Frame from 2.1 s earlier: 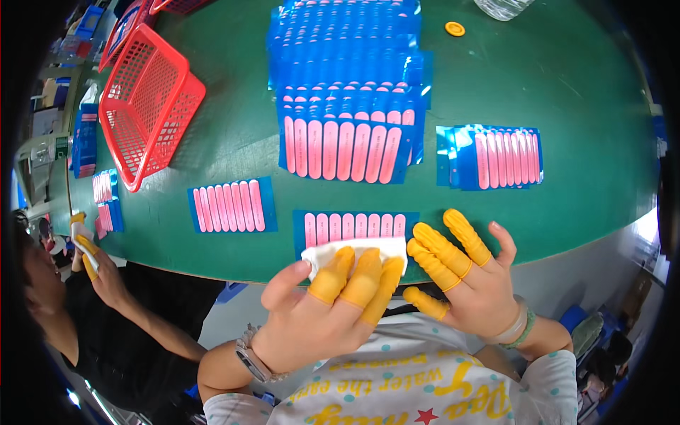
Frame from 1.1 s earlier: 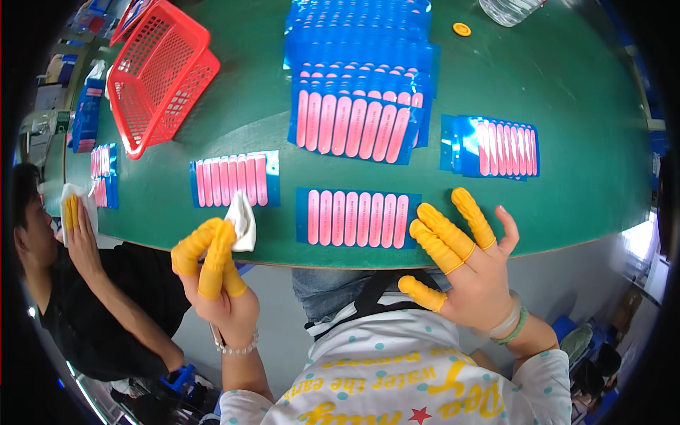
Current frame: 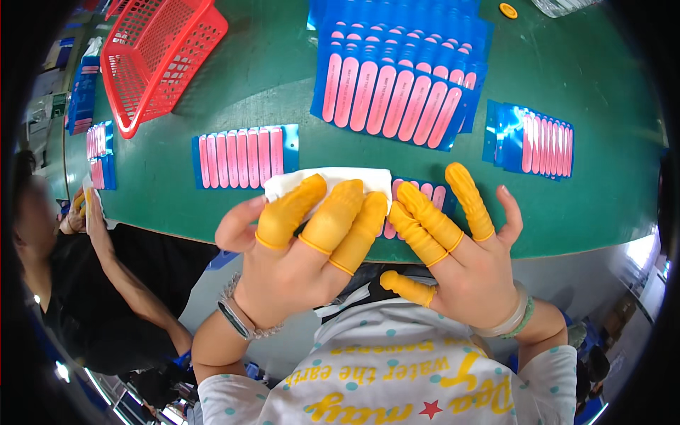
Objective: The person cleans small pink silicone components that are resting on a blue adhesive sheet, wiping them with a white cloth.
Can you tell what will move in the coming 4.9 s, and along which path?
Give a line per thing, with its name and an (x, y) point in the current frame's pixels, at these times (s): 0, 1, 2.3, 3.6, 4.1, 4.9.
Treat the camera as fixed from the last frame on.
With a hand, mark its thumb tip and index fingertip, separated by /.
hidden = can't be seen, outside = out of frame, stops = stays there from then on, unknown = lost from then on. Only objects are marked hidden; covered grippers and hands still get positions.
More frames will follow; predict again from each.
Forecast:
white cloth: (329, 185) (291, 195) (237, 194) (239, 170) (294, 218) (328, 158)
left hand: (337, 244)/(356, 215) (286, 226)/(291, 203) (231, 221)/(229, 203) (234, 202)/(232, 184) (294, 251)/(307, 237) (329, 229)/(343, 192)
right hand: (388, 281)/(400, 218) (389, 271)/(397, 215) (446, 263)/(450, 242) (444, 260)/(452, 247) (380, 293)/(395, 218) (383, 278)/(390, 219)

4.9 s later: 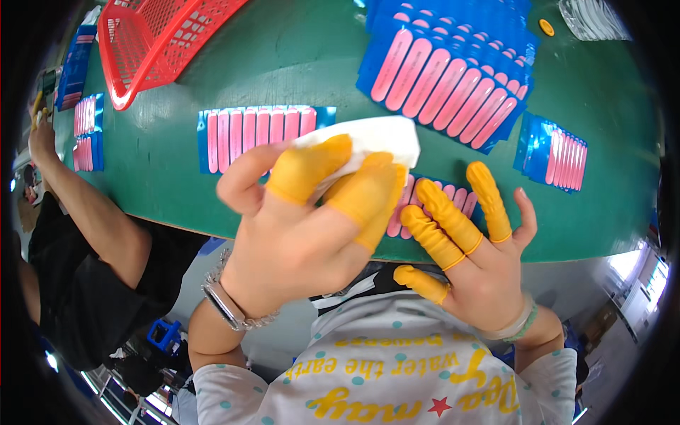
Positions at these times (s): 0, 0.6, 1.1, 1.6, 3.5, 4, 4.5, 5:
white cloth: (361, 147) (296, 216) (306, 196) (309, 192) (356, 176) (476, 262) (355, 191) (379, 225)
blue sheet with pink strips: (423, 208) (422, 215) (422, 208) (412, 207) (564, 179) (568, 175) stops
blue sheet with pink strips: (440, 89) (440, 89) (440, 89) (440, 89) (440, 89) (440, 89) (416, 147) (421, 210)
left hand: (356, 225)/(376, 186) (255, 255)/(216, 226) (294, 237)/(303, 222) (291, 235)/(301, 218) (328, 220)/(341, 209) (425, 294)/(457, 275) (311, 217)/(324, 165) (371, 263)/(407, 236)
right hand: (402, 276)/(415, 216) (420, 267)/(425, 222) (437, 271)/(448, 226) (490, 256)/(493, 240) (573, 222)/(577, 206) (469, 295)/(504, 221) (441, 249)/(464, 157) (432, 291)/(448, 225)

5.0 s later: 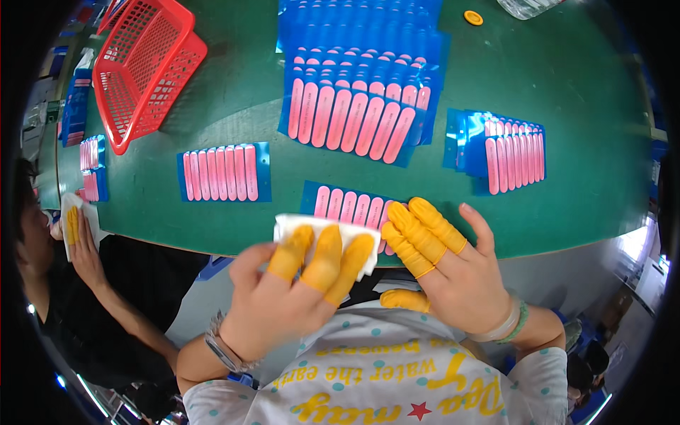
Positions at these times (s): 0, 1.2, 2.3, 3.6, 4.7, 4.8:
white cloth: (327, 236) (332, 245) (352, 266) (290, 273) (314, 229) (319, 226)
blue sheet with pink strips: (363, 219) (362, 219) (361, 221) (384, 235) (497, 167) (498, 155)
left hand: (325, 271)/(352, 244) (332, 277)/(355, 249) (354, 292)/(377, 267) (280, 278)/(283, 263) (310, 234)/(306, 216) (318, 232)/(314, 214)
right hand: (388, 294)/(393, 231) (413, 290)/(423, 231) (415, 285)/(425, 234) (437, 280)/(424, 264) (484, 208)/(508, 103) (481, 201)/(505, 99)

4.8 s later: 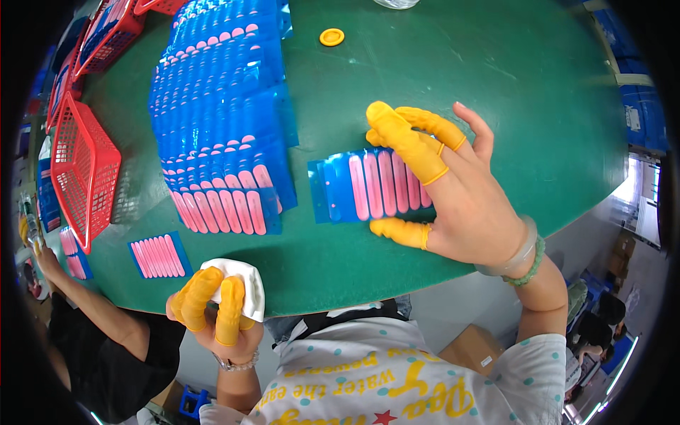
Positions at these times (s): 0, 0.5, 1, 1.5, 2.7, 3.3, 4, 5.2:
white cloth: (237, 286) (239, 288) (240, 290) (242, 288) (226, 271) (237, 300) (220, 277) (245, 301)
blue sheet with pink strips: (221, 211) (221, 211) (221, 211) (221, 211) (253, 287) (259, 286) (257, 286) (262, 284)
left hand: (242, 288)/(224, 280) (225, 297)/(204, 286) (234, 310)/(208, 285) (242, 309)/(215, 282) (234, 295)/(243, 271) (251, 321)/(252, 299) (234, 304)/(237, 280) (249, 316)/(257, 298)
right hand: (385, 234)/(372, 125) (428, 226)/(437, 126) (429, 222)/(440, 137) (428, 224)/(438, 139) (309, 333)/(293, 290) (310, 328)/(289, 290) (311, 323)/(290, 292) (318, 320)/(297, 291)

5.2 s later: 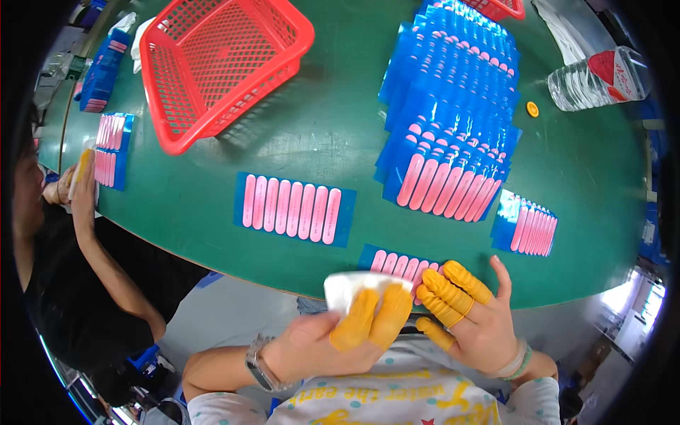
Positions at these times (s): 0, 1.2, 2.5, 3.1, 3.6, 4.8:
white cloth: (363, 290) (360, 296) (381, 246) (384, 280) (388, 279) (395, 262)
blue sheet with pink strips: (407, 277) (406, 277) (406, 281) (401, 275) (403, 274) (392, 261)
left hand: (360, 306)/(385, 289) (370, 326)/(396, 310) (388, 290)/(411, 269) (388, 306)/(416, 283) (387, 314)/(414, 290) (396, 299)/(424, 274)
right hand: (425, 324)/(425, 292) (427, 326)/(435, 290) (427, 321)/(435, 289) (436, 323)/(447, 293) (440, 321)/(449, 293) (437, 313)/(446, 291)

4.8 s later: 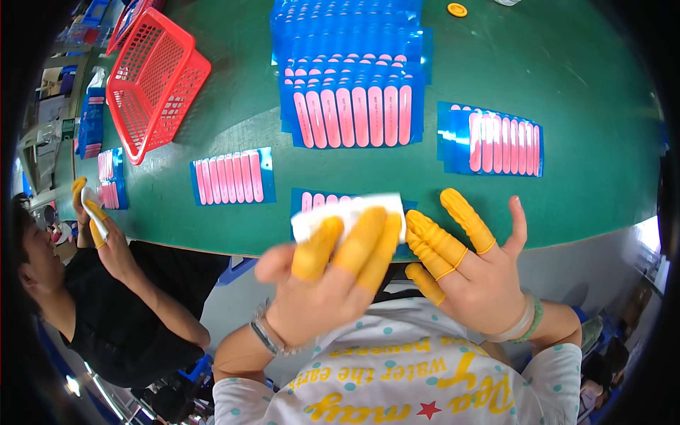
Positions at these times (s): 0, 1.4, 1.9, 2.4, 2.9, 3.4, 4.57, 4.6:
white cloth: (348, 218) (325, 286) (237, 223) (221, 196) (218, 193) (219, 189) (209, 199) (209, 200)
blue sheet with pink strips: (354, 219) (357, 231) (358, 231) (362, 229) (359, 221) (359, 222) (520, 150) (520, 150)
left hand: (361, 259)/(385, 227) (314, 308)/(336, 289) (243, 244)/(247, 224) (221, 216)/(217, 196) (220, 216)/(217, 192) (222, 214)/(220, 190) (208, 218)/(205, 197) (207, 219)/(204, 198)
right hand: (423, 272)/(422, 244) (430, 271)/(423, 240) (429, 267)/(425, 240) (438, 273)/(436, 246) (437, 272)/(439, 242) (427, 274)/(425, 255) (543, 211)/(546, 182) (526, 215)/(531, 183)

